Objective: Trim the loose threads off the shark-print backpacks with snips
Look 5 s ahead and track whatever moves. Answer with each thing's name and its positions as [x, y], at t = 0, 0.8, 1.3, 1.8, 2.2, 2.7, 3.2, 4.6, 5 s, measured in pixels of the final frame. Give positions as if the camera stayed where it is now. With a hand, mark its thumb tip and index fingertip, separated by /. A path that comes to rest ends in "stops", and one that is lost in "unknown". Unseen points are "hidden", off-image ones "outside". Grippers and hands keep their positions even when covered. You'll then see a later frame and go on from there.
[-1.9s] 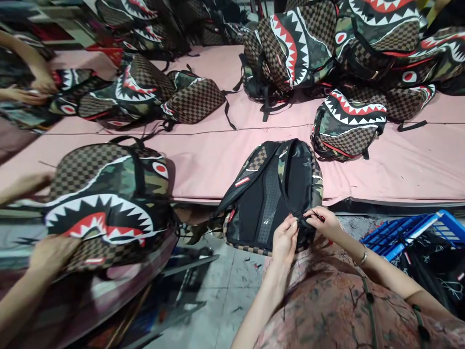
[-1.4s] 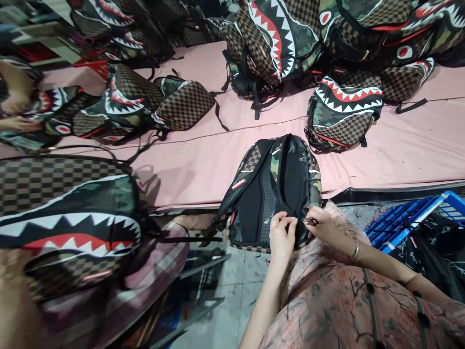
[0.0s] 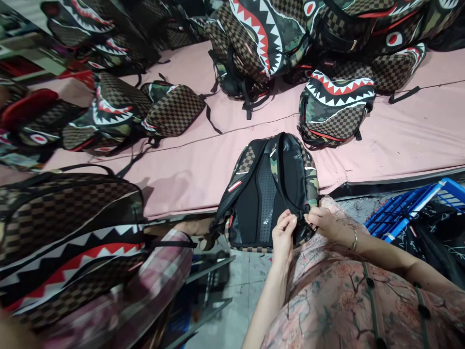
checkered shark-print backpack: [270, 193] [271, 193] [271, 193] [270, 193] [269, 194] [266, 198] [263, 202] [258, 199] [257, 198]
red-handled thread snips: [311, 223] [321, 221] [326, 221] [322, 219] [327, 221] [322, 228] [316, 211] [309, 211] [311, 206]
left hand: [296, 220]/[296, 217] [297, 218]/[297, 217] [298, 218]/[299, 217] [298, 219]/[299, 217] [295, 218]/[296, 217] [291, 222]/[293, 223] [320, 235]/[326, 229] [287, 217]/[292, 226] [289, 225]/[297, 228]
right hand: [310, 221]/[305, 224] [311, 217]/[311, 213] [316, 224]/[318, 223] [314, 223]/[316, 223] [318, 207]/[316, 212] [313, 234]/[319, 235] [301, 215]/[306, 219] [298, 216]/[298, 212] [304, 200]/[300, 196]

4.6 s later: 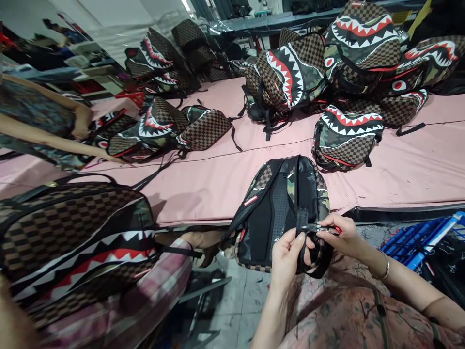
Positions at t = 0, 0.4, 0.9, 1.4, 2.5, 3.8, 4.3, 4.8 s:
checkered shark-print backpack: [282, 213] [282, 213] [285, 212] [286, 211] [277, 218] [282, 216] [276, 198] [273, 185]
red-handled thread snips: [327, 230] [330, 225] [330, 213] [333, 230] [330, 180] [327, 193] [335, 169] [328, 209]
left hand: [308, 234]/[311, 243] [310, 242]/[316, 245] [307, 237]/[305, 232] [307, 236]/[306, 231] [312, 168]/[314, 168] [247, 172]/[251, 177] [208, 182]/[226, 179] [192, 148]/[177, 127]
right hand: [317, 234]/[316, 230] [325, 218]/[318, 214] [322, 216]/[319, 210] [327, 236]/[323, 230] [327, 178]/[328, 179] [327, 180]/[326, 186] [341, 167]/[333, 169] [324, 215]/[320, 194]

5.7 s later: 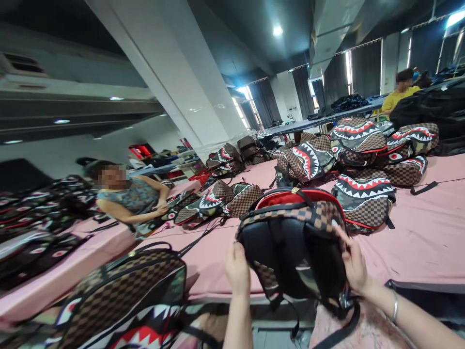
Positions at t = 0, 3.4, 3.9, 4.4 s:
checkered shark-print backpack: [292, 247] [227, 210] stops
checkered shark-print backpack: [365, 201] hidden [320, 291] [323, 274]
red-handled thread snips: [344, 248] [287, 299] [347, 232] [376, 314]
right hand: [344, 250]/[340, 237] [279, 284]/[266, 276] [351, 227]/[343, 218] [374, 314]/[372, 316]

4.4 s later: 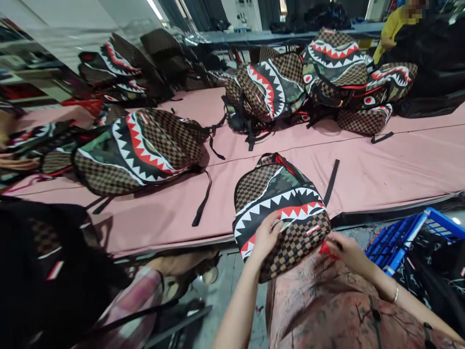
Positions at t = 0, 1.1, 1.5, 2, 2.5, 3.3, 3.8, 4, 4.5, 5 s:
red-handled thread snips: [329, 246] [335, 222] [335, 218] [337, 224] [343, 240] [335, 236] [340, 243] [338, 243] [334, 243] [326, 262]
left hand: [281, 223]/[282, 216] [316, 247]/[309, 228] [317, 247]/[310, 228] [320, 241]/[316, 225] [318, 221]/[319, 226] [317, 219]/[318, 225] [322, 223]/[321, 225] [320, 220]/[318, 225] [313, 212]/[314, 218] [302, 239]/[307, 234]
right hand: [328, 247]/[325, 248] [330, 223]/[329, 222] [331, 228]/[331, 226] [336, 208]/[333, 217] [341, 240]/[339, 240] [331, 233]/[331, 236] [339, 239]/[339, 240] [333, 237]/[335, 238] [332, 233]/[332, 238] [326, 244]/[324, 255]

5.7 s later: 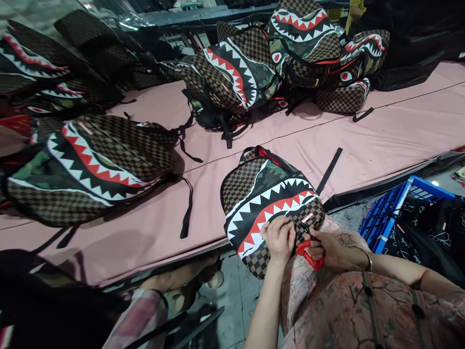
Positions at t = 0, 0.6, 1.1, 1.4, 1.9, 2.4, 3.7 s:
red-handled thread snips: [324, 217] [324, 198] [322, 198] [319, 199] [313, 199] [314, 196] [317, 200]
left hand: [291, 229]/[292, 226] [313, 254]/[316, 250] [311, 250]/[314, 250] [307, 246]/[313, 250] [306, 247]/[312, 250] [298, 235]/[317, 239] [307, 229]/[307, 226]

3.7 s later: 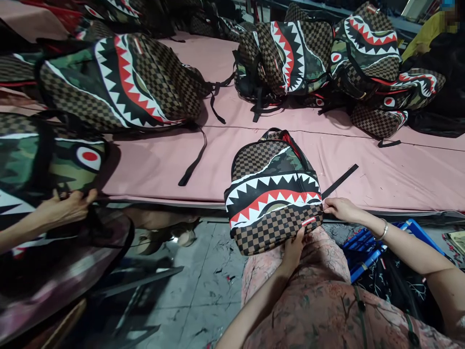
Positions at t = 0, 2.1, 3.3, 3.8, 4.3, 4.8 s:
checkered shark-print backpack: [274, 193] [270, 199] [304, 186] [316, 194] [322, 193] [322, 196]
red-handled thread snips: [324, 205] hidden [375, 219] [370, 209] [405, 217] [312, 210]
left hand: [304, 228]/[304, 226] [296, 235]/[299, 235] [283, 230]/[283, 230] [256, 228]/[254, 218] [285, 227]/[283, 218] [293, 232]/[288, 222]
right hand: [326, 210]/[327, 212] [316, 208]/[314, 208] [381, 211]/[374, 216] [371, 202]/[369, 213] [398, 219]/[399, 206] [308, 223]/[303, 218]

